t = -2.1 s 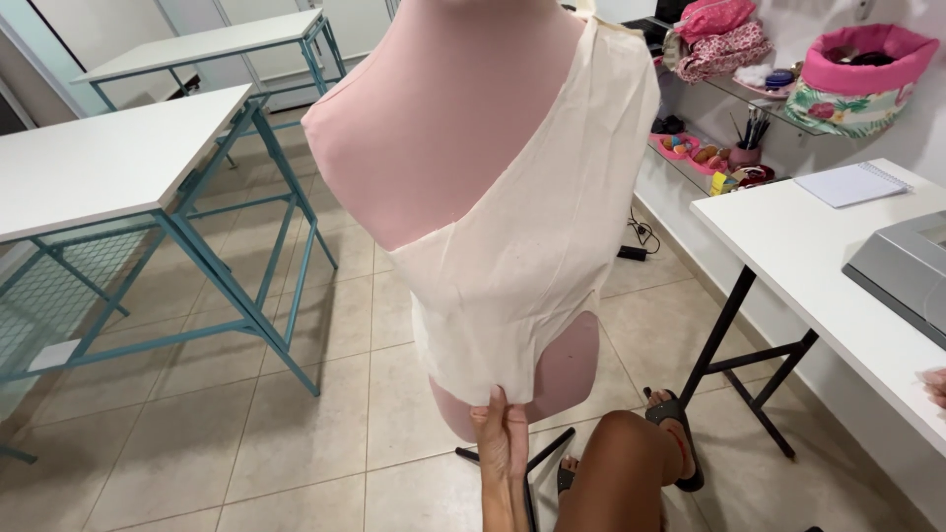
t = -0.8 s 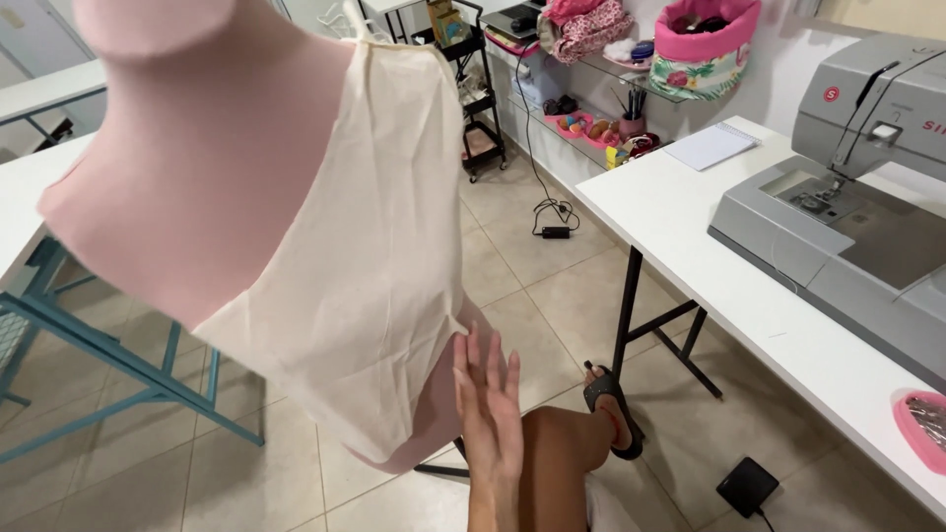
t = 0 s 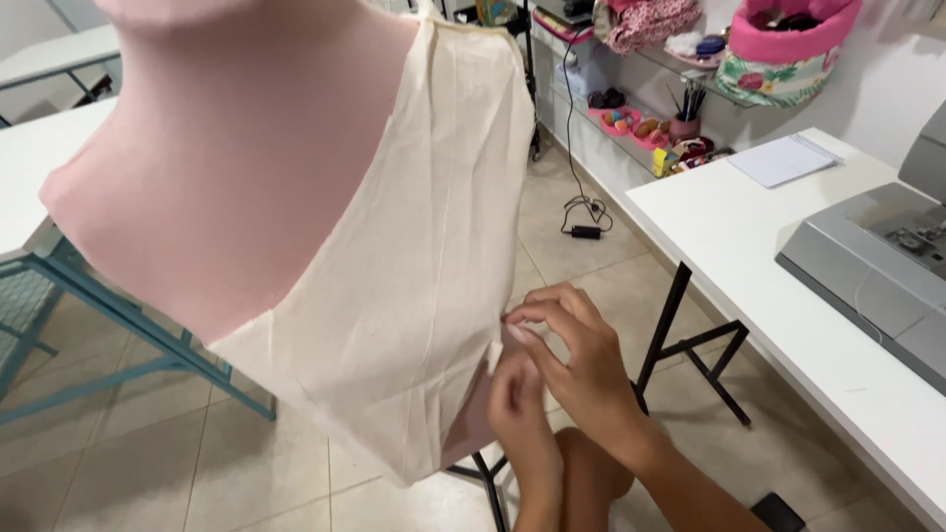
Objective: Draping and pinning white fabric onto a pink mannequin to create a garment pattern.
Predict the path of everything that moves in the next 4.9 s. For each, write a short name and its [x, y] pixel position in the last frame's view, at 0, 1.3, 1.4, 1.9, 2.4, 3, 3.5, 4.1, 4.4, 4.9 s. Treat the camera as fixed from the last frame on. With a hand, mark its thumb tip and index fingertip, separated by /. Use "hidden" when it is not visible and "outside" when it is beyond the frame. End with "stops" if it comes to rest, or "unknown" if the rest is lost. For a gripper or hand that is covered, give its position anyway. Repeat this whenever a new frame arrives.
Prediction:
white fabric garment: [414, 273] [434, 240] [435, 239] [439, 249] [439, 249] [413, 287] [418, 281] [411, 286] [411, 295] [404, 307]
pink mannequin: [310, 199] [310, 199] [310, 199] [310, 199] [310, 199] [310, 199] [310, 199] [310, 199] [310, 199] [331, 215]
left hand: [529, 366]/[540, 365] [476, 344]/[481, 351] [481, 344]/[481, 352] [472, 395]/[472, 385] [358, 298]/[306, 274] [270, 345]/[242, 346] [268, 350]/[232, 346] [243, 356]/[226, 358] [227, 363]/[217, 355] [160, 251]/[32, 189]
right hand: [521, 332]/[510, 323] [510, 326]/[508, 318] [507, 336]/[507, 328] [773, 284]/[773, 277] [865, 380]/[866, 382] [566, 298]/[529, 302] [552, 302]/[529, 290] [524, 336]/[518, 342] [532, 325]/[512, 310] [571, 144]/[524, 113]

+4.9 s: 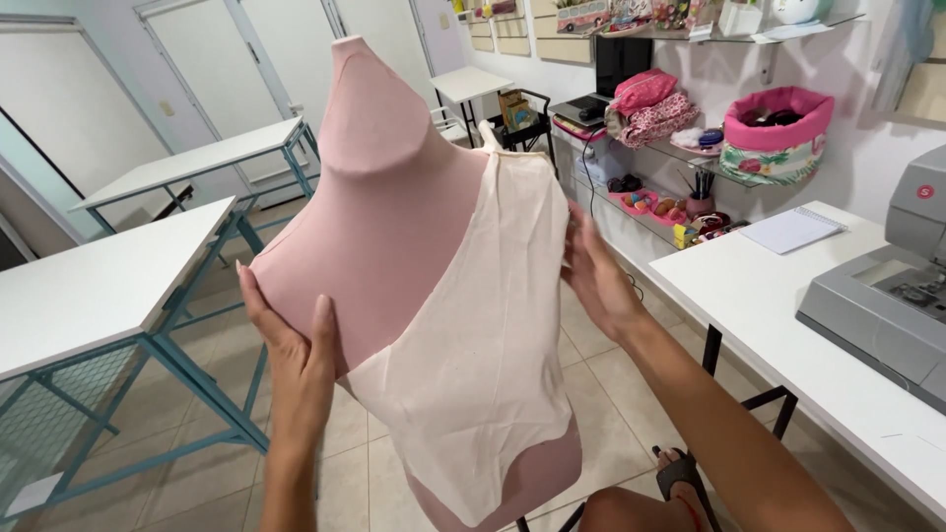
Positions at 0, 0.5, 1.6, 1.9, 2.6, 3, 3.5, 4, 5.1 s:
white fabric garment: [480, 340] [480, 340] [473, 325] [480, 312] [472, 303] [461, 290] [467, 285] [465, 287] [481, 295]
pink mannequin: [414, 281] [423, 273] [433, 263] stops
left hand: [317, 303]/[237, 267] [319, 245]/[306, 219] [432, 265]/[409, 224] [499, 225]/[475, 211] [436, 170]/[419, 185] [421, 195]/[403, 188] [444, 186]/[428, 173] [444, 197]/[432, 176] [461, 221]/[440, 180]
right hand: [588, 223]/[551, 203] [602, 323]/[581, 272] [557, 252]/[547, 236] [560, 141]/[529, 156] [532, 202]/[501, 200] [540, 263]/[516, 263] [515, 204]/[503, 199] [509, 211]/[495, 216] [501, 172]/[499, 179]

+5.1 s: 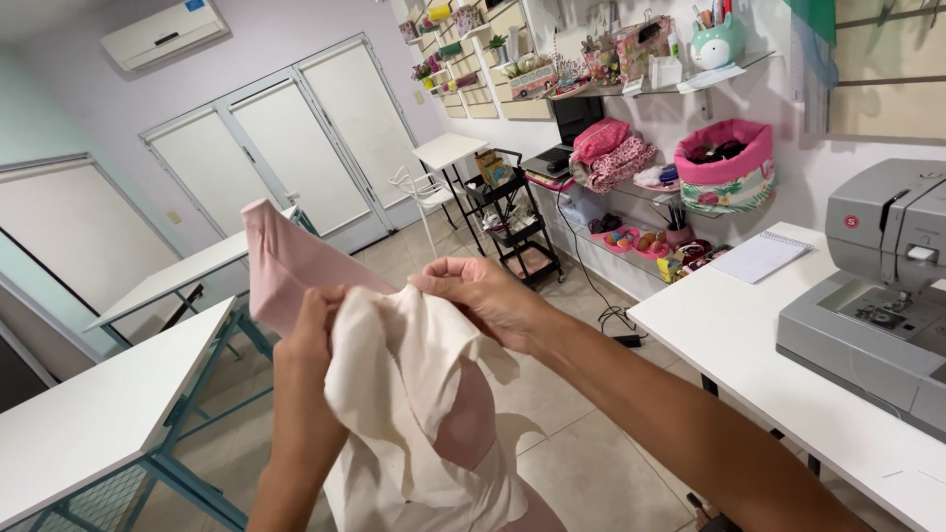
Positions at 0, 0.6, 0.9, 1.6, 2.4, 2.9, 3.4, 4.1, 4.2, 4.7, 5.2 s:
white fabric garment: [406, 406] [388, 413] [377, 412] [388, 412] [368, 419] [443, 402] [455, 391] [451, 395] [448, 395] [452, 388] [456, 398]
left hand: [378, 339]/[354, 304] [359, 287]/[404, 275] [360, 276]/[402, 271] [376, 245]/[391, 252] [313, 206]/[313, 232] [313, 217]/[307, 211] [408, 267]/[390, 236] [374, 229]/[384, 220] [381, 225]/[392, 216] [400, 220]/[408, 214] [430, 247]/[422, 234]
right hand: [416, 283]/[421, 284] [409, 240]/[416, 218] [449, 282]/[449, 263] [363, 507]/[360, 493] [413, 374]/[419, 376] [441, 264]/[448, 265] [450, 236]/[454, 240] [451, 254]/[449, 248] [457, 251]/[462, 245] [464, 250]/[469, 242] [467, 243]/[472, 236]

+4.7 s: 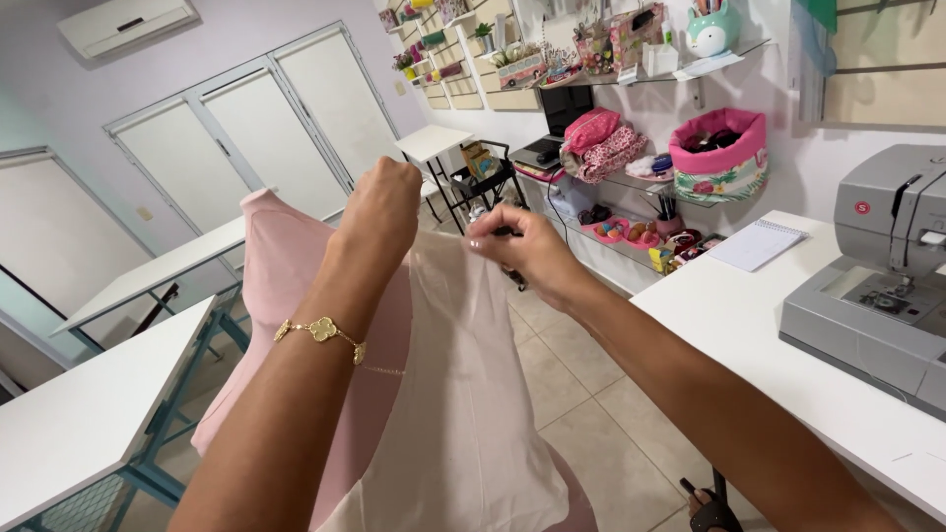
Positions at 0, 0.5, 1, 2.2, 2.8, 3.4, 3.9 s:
left hand: [397, 214]/[405, 207] [429, 242]/[420, 228] [421, 250]/[419, 243] [414, 242]/[404, 240] [407, 245]/[399, 237] [396, 235]/[402, 233] [386, 251]/[400, 255]
right hand: [468, 246]/[473, 237] [470, 238]/[474, 230] [464, 233]/[470, 223] [458, 229]/[460, 218] [456, 251]/[454, 261] [455, 261]/[452, 277] [458, 269]/[451, 265]

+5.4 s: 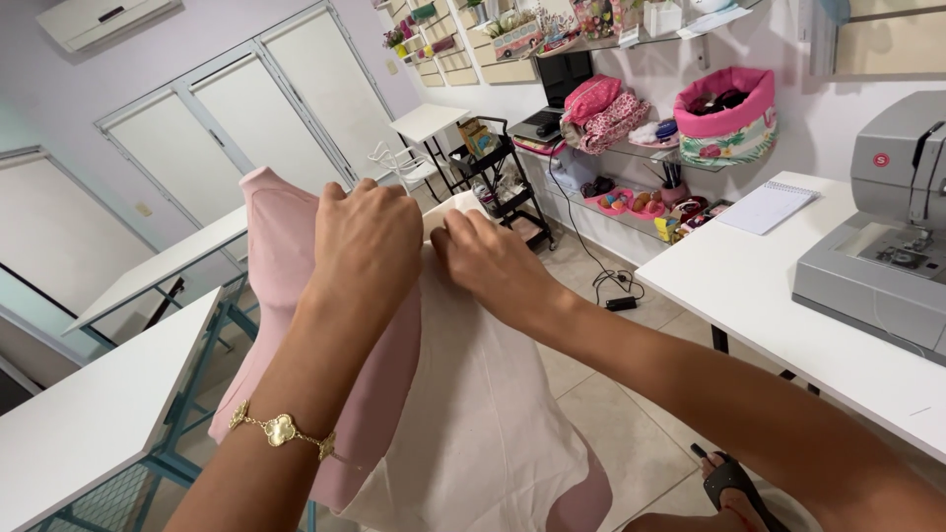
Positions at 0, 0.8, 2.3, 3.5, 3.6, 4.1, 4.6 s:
white fabric garment: [473, 392] [475, 387] [486, 377] [477, 391] [475, 391] [484, 400] [475, 405]
left hand: [397, 236]/[400, 238] [406, 249]/[403, 245] [360, 324]/[354, 274] [382, 484]/[372, 497] [397, 483]/[382, 497] [455, 416]/[423, 408] [465, 377]/[467, 361]
right hand: [463, 237]/[458, 248] [446, 254]/[440, 240] [516, 228]/[505, 202] [538, 292]/[512, 282] [547, 302]/[520, 285] [565, 379]/[550, 334] [557, 471]/[556, 397]

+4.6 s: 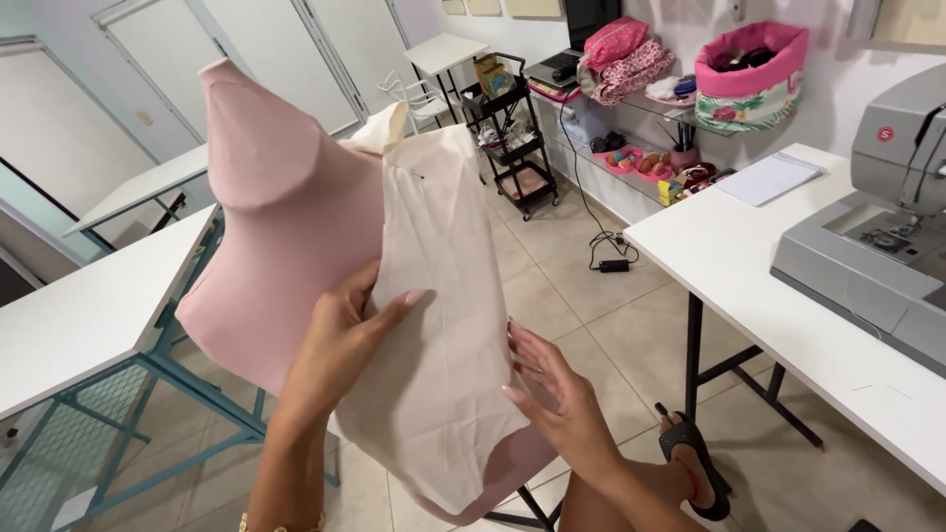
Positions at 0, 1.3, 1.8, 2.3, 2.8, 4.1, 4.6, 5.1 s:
left hand: [420, 292]/[428, 280] [337, 404]/[328, 387] [322, 418]/[293, 401] [336, 471]/[320, 471] [406, 499]/[410, 474] unknown
right hand: [504, 391]/[515, 327] [513, 416]/[504, 402] [487, 463]/[484, 449] [473, 472]/[493, 477] [474, 469]/[469, 476] [577, 471]/[571, 478] [517, 346]/[502, 332] [514, 339]/[506, 343]

